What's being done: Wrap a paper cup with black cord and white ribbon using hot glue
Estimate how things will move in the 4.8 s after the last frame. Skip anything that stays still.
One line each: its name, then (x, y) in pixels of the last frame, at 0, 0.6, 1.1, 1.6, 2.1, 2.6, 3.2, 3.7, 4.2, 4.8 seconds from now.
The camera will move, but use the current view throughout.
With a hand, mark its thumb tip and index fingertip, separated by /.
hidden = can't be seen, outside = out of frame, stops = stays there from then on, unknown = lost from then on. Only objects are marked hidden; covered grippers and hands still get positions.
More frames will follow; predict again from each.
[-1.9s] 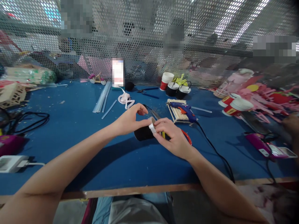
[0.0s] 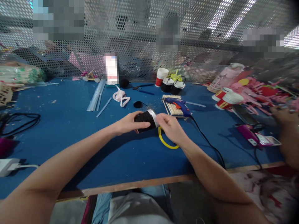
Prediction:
left hand: (151, 125)/(148, 117) (151, 123)/(149, 119) (152, 132)/(149, 113) (153, 131)/(150, 114) (144, 120)/(147, 123) (146, 125)/(146, 122) (150, 132)/(143, 116) (150, 137)/(144, 115) (149, 134)/(143, 115) (143, 117)/(139, 113)
right hand: (156, 116)/(157, 125) (157, 117)/(157, 125) (155, 118)/(155, 123) (158, 113)/(156, 124) (158, 113)/(152, 124) (151, 121)/(153, 128) (151, 121)/(152, 126) (152, 123)/(152, 126) (159, 113)/(157, 120) (181, 110)/(182, 111)

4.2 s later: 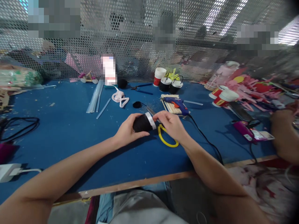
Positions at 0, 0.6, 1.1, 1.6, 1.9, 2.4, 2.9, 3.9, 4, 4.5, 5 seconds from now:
paper cup wrapped in black cord with white ribbon: (144, 123) (141, 119) (139, 118) (138, 114) (138, 114) (138, 115) stops
blue hot glue gun: (178, 104) (178, 104) (181, 94) (175, 110) (173, 115) (173, 116) (174, 116) (174, 116) (174, 116) (175, 115) (171, 113)
left hand: (149, 134)/(143, 116) (143, 118)/(138, 113) (140, 118)/(136, 112) (140, 118)/(134, 107) (139, 117)/(133, 108) (140, 118)/(134, 108) (140, 118)/(134, 108) (139, 117)/(134, 108) (140, 117)/(134, 108) stops
right hand: (158, 113)/(157, 120) (180, 109)/(181, 109) (179, 106)/(182, 100) (169, 119)/(164, 119) (166, 122)/(167, 124) (167, 123)/(171, 127) (168, 122)/(170, 125) (169, 123)/(170, 124) (168, 123)/(170, 125) (168, 123)/(176, 130) (166, 121)/(173, 129)

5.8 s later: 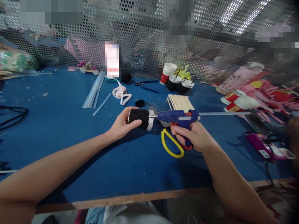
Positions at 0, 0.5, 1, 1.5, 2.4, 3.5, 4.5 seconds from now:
paper cup wrapped in black cord with white ribbon: (142, 119) (140, 118) (139, 119) (140, 121) (140, 121) (140, 121) (140, 110)
blue hot glue gun: (180, 118) (183, 117) (179, 119) (182, 121) (182, 122) (180, 125) (186, 117)
left hand: (142, 121)/(138, 111) (140, 118)/(138, 111) (137, 118)/(138, 112) (140, 120)/(139, 114) (138, 113)/(135, 118) (136, 110)/(139, 118) (131, 109)/(137, 107)
right hand: (174, 127)/(175, 134) (175, 126)/(176, 134) (173, 128)/(174, 135) (173, 128)/(172, 134) (173, 130)/(171, 133) (173, 133)/(169, 136) (178, 125)/(174, 129)

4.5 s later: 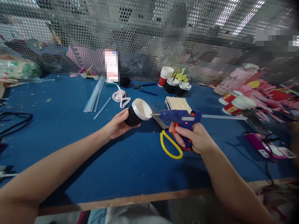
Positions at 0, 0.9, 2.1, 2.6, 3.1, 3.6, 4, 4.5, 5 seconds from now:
paper cup wrapped in black cord with white ribbon: (139, 113) (141, 118) (140, 121) (141, 122) (141, 122) (140, 118) stops
blue hot glue gun: (182, 119) (182, 116) (176, 120) (174, 122) (176, 120) (181, 121) (178, 123) (177, 120) (182, 123)
left hand: (129, 112)/(136, 110) (131, 111)/(145, 120) (143, 127)/(143, 116) (145, 127)/(144, 118) (145, 127)/(144, 117) (146, 127)/(141, 114) (146, 128)/(139, 112) stops
right hand: (174, 126)/(171, 130) (174, 124)/(170, 126) (168, 128)/(165, 129) (165, 129)/(162, 130) (166, 128)/(163, 130) (169, 128)/(166, 129) (168, 130)/(166, 130) (169, 127)/(167, 128) (170, 130)/(167, 130)

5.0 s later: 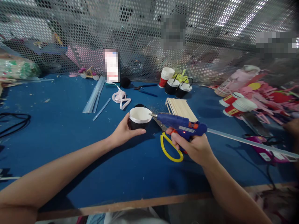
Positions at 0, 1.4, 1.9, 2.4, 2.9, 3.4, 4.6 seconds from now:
blue hot glue gun: (183, 126) (180, 123) (186, 121) (180, 123) (192, 105) (183, 103) (188, 101)
left hand: (146, 130)/(140, 113) (143, 130)/(136, 111) (142, 126)/(145, 116) (143, 128)/(147, 118) (142, 131)/(139, 112) (143, 125)/(139, 109) (128, 87)/(130, 79)
right hand: (171, 133)/(168, 133) (171, 131)/(169, 132) (176, 128)/(171, 129) (171, 130)/(168, 131) (187, 111)/(188, 115) (183, 103)/(187, 112) (180, 119)/(179, 113)

